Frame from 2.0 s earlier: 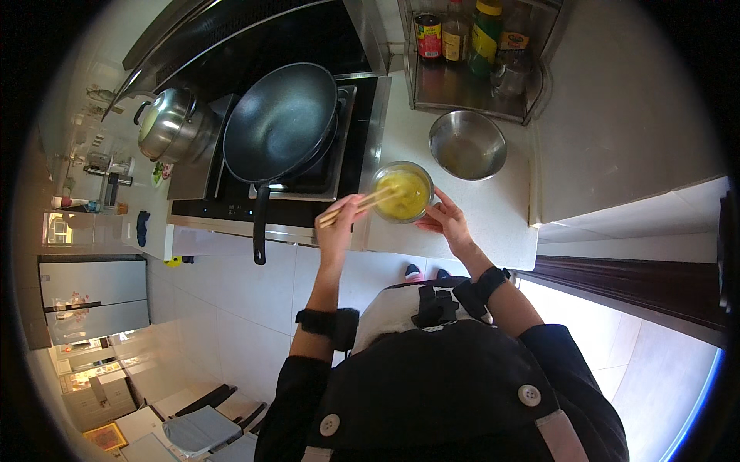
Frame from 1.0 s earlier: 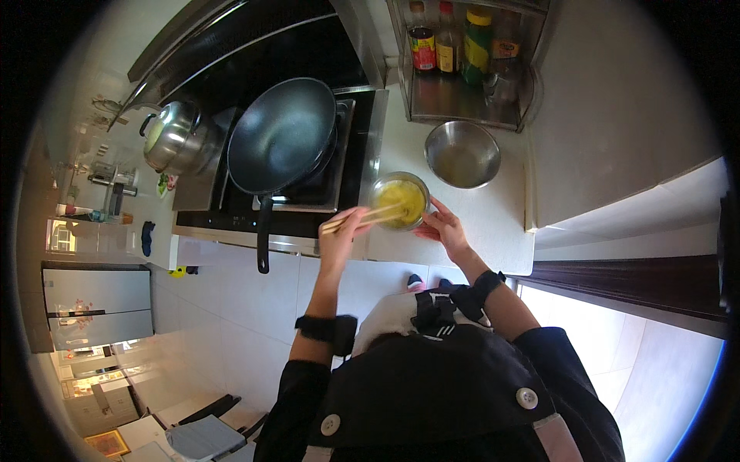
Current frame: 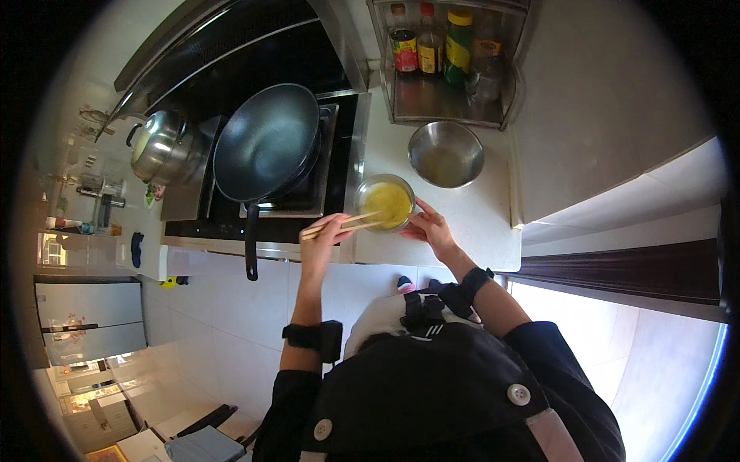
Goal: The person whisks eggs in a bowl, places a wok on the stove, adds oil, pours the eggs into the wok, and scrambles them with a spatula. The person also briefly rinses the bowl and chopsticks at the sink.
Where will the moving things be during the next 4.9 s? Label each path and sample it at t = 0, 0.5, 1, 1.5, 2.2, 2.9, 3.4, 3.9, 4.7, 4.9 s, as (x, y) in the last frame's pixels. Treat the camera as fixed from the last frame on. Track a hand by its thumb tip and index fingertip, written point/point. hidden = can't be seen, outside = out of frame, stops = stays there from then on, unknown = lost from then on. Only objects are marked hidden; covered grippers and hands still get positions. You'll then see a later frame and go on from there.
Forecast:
small steel bowl: (385, 203) (383, 204) (325, 278) (237, 362) (184, 364) (144, 323) (132, 297) (141, 264) (142, 247) (142, 247)
pair of wooden chopsticks: (342, 226) (341, 231) (300, 326) (236, 406) (190, 397) (146, 349) (128, 318) (134, 280) (135, 263) (135, 264)
left hand: (339, 214)/(344, 211) (337, 221)/(342, 217) (294, 320)/(299, 311) (232, 403)/(232, 396) (184, 396)/(187, 390) (142, 348)/(146, 343) (124, 315)/(128, 312) (131, 276)/(136, 275) (133, 261)/(137, 259) (133, 263)/(136, 261)
right hand: (411, 214)/(413, 197) (407, 213)/(410, 211) (364, 265)/(366, 260) (264, 343)/(265, 338) (199, 347)/(200, 345) (159, 311)/(160, 309) (147, 291)/(149, 288) (158, 264)/(160, 261) (157, 188)/(155, 184) (163, 185)/(164, 182)

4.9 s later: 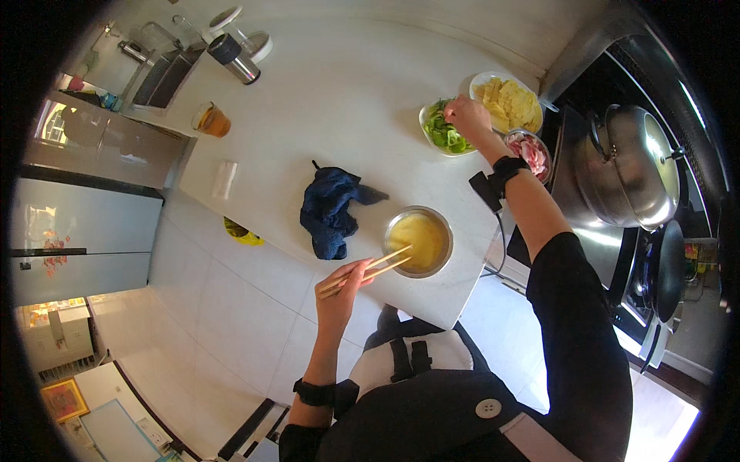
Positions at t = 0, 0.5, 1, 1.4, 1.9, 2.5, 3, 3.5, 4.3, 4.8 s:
small steel bowl: (417, 241) (417, 241) (417, 241) (417, 241) (417, 239) (417, 239) (418, 243) (476, 250) (588, 408) (599, 432)
pair of wooden chopsticks: (367, 271) (363, 264) (369, 246) (373, 248) (362, 255) (371, 259) (360, 249) (394, 240) (575, 387) (609, 407)
pinch of chopped scallions: (446, 112) (458, 115) (425, 240) (423, 271) (423, 271) hidden hidden hidden hidden hidden
left hand: (361, 266)/(368, 260) (354, 258)/(363, 251) (366, 242)/(372, 238) (374, 238)/(380, 234) (359, 243)/(365, 240) (368, 247)/(376, 243) (364, 239)/(371, 235) (396, 225)/(406, 222) (581, 384)/(584, 382) (614, 407)/(615, 403)
right hand: (448, 118)/(448, 114) (468, 112)/(464, 109) (437, 228)/(431, 222) (447, 239)/(447, 227) (446, 247)/(448, 238) (446, 247)/(447, 241) (439, 254)/(440, 250) (484, 278)/(484, 274) (570, 411)/(569, 406) (579, 434)/(579, 429)

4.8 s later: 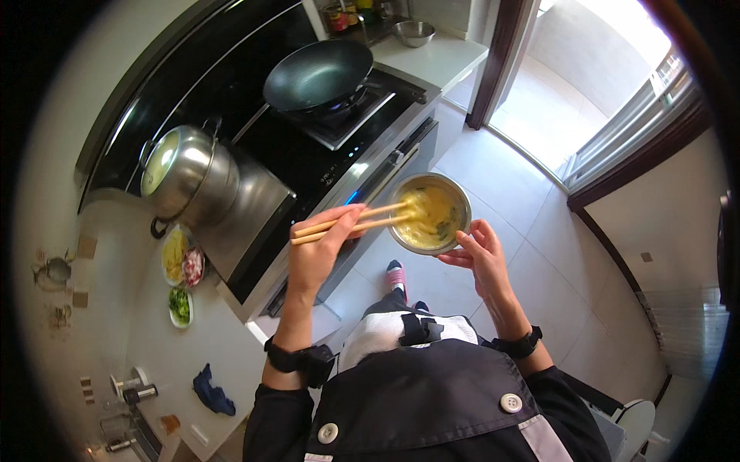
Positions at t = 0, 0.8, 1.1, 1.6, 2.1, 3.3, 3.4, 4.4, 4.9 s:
small steel bowl: (429, 214) (484, 104) (486, 69) (431, 54) (410, 66) stops
pair of wooden chopsticks: (353, 223) (432, 99) (451, 63) (426, 57) (407, 68) stops
steel oil pot with spout: hidden (390, 7) (390, 7) (390, 7) (390, 7) (385, 19) (385, 21) outside (347, 21)
left hand: (353, 213)/(361, 204) (428, 86)/(435, 90) (443, 53)/(445, 59) (423, 50)/(424, 54) (406, 63)/(404, 65) stops
right hand: (460, 230)/(459, 228) (507, 131)/(505, 134) (504, 90)/(501, 93) (448, 66)/(448, 68) (425, 73)/(424, 74) (394, 20)/(387, 9) (394, 21)/(387, 12) outside (332, 12)/(337, 20)

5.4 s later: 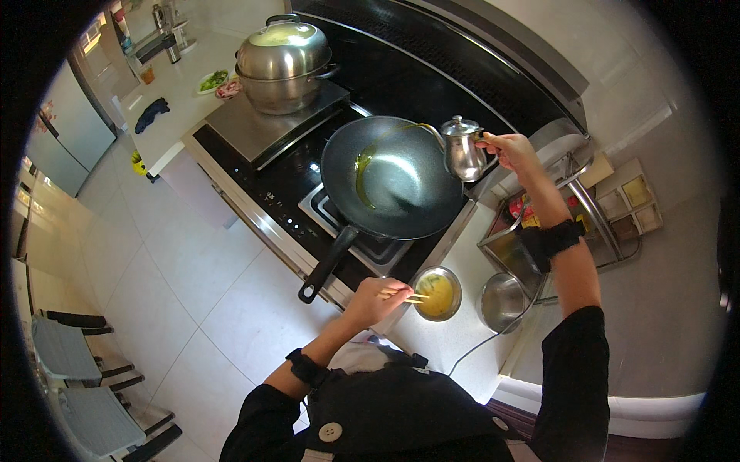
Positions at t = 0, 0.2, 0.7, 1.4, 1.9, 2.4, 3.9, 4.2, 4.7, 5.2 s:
small steel bowl: (435, 293) (435, 293) (435, 293) (435, 293) (435, 293) (435, 293) (443, 225) (414, 189) (404, 177) (407, 177)
pair of wooden chopsticks: (402, 296) (404, 295) (407, 295) (406, 296) (396, 289) (396, 285) (386, 215) (358, 173) (351, 167) (362, 160)
steel oil pot with spout: (464, 150) (483, 170) (467, 196) (473, 199) (539, 253) (525, 261) (533, 266) stops
left hand: (410, 294)/(408, 291) (411, 294)/(410, 291) (411, 292)/(413, 289) (406, 299)/(411, 292) (395, 278)/(398, 277) (395, 280)/(396, 279) (385, 195)/(389, 196) (364, 167)/(368, 170) (356, 158)/(360, 162) (366, 151)/(369, 155)
right hand: (484, 132)/(482, 148) (501, 151)/(502, 167) (494, 174)/(489, 187) (509, 216)/(503, 213) (555, 274)/(551, 270) (543, 275)/(538, 270) (470, 240)/(473, 242) (443, 204)/(445, 204) (433, 191)/(437, 191) (435, 191)/(439, 191)

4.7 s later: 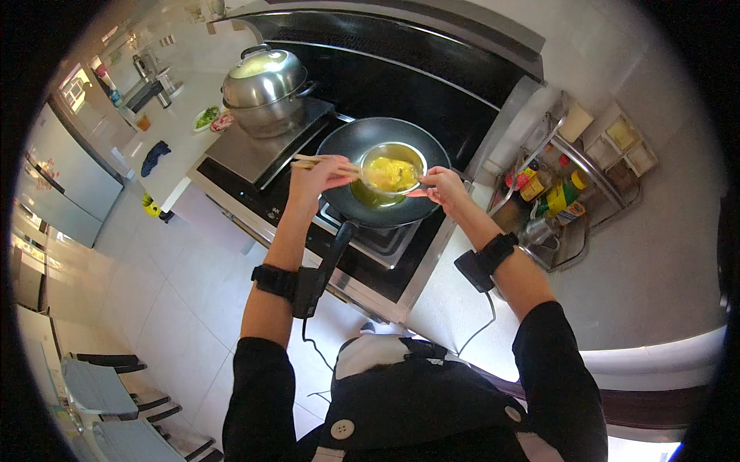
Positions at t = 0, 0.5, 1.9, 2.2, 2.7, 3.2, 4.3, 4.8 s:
small steel bowl: (392, 169) (395, 168) (394, 173) (397, 169) (401, 161) (395, 146) (391, 153) (391, 156)
pair of wooden chopsticks: (338, 166) (345, 158) (349, 165) (350, 167) (346, 162) (359, 162) (361, 173) (360, 174)
left hand: (340, 158)/(345, 161) (347, 149)/(351, 152) (351, 156)/(357, 157) (354, 158)/(358, 157) (347, 154)/(352, 153) (370, 160)/(374, 150) (374, 168)/(377, 163) (372, 171)/(375, 166)
right hand: (421, 176)/(425, 175) (423, 176)/(427, 175) (420, 180)/(422, 179) (419, 173)/(420, 172) (421, 163)/(426, 162) (420, 151)/(419, 143) (417, 164)/(417, 157) (415, 167)/(417, 161)

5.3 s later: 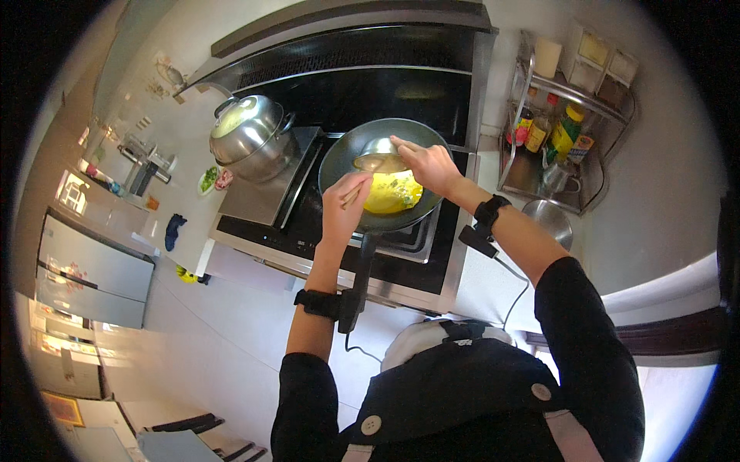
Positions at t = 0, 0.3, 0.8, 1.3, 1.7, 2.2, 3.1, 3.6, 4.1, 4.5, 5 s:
small steel bowl: (382, 158) (384, 157) (384, 159) (383, 162) (389, 159) (397, 155) (417, 143) (525, 184) (539, 232) (536, 232) (453, 258)
pair of wooden chopsticks: (357, 188) (359, 191) (346, 195) (359, 191) (368, 193) (364, 190) (371, 181) (375, 182) (371, 183) (357, 217) (291, 319)
large steel bowl: (547, 225) (547, 225) (547, 225) (547, 225) (547, 225) (547, 225) (547, 225) (547, 225) (547, 225) (543, 228) (381, 327)
left hand: (369, 183)/(370, 177) (364, 186)/(365, 182) (364, 189)/(365, 185) (368, 187)/(369, 183) (374, 186)/(373, 183) (368, 182)/(366, 184) (371, 175)/(371, 175) (373, 173)/(374, 174) (373, 174)/(372, 173) (352, 212)/(355, 210) (261, 333)/(272, 330)
right hand: (410, 160)/(407, 154) (412, 163)/(404, 152) (411, 167)/(401, 154) (411, 166)/(402, 155) (414, 160)/(408, 151) (423, 152)/(418, 139) (440, 153)/(439, 155) (547, 204)/(543, 205) (560, 241)/(561, 246) (556, 248)/(558, 248) (494, 269)/(500, 272)

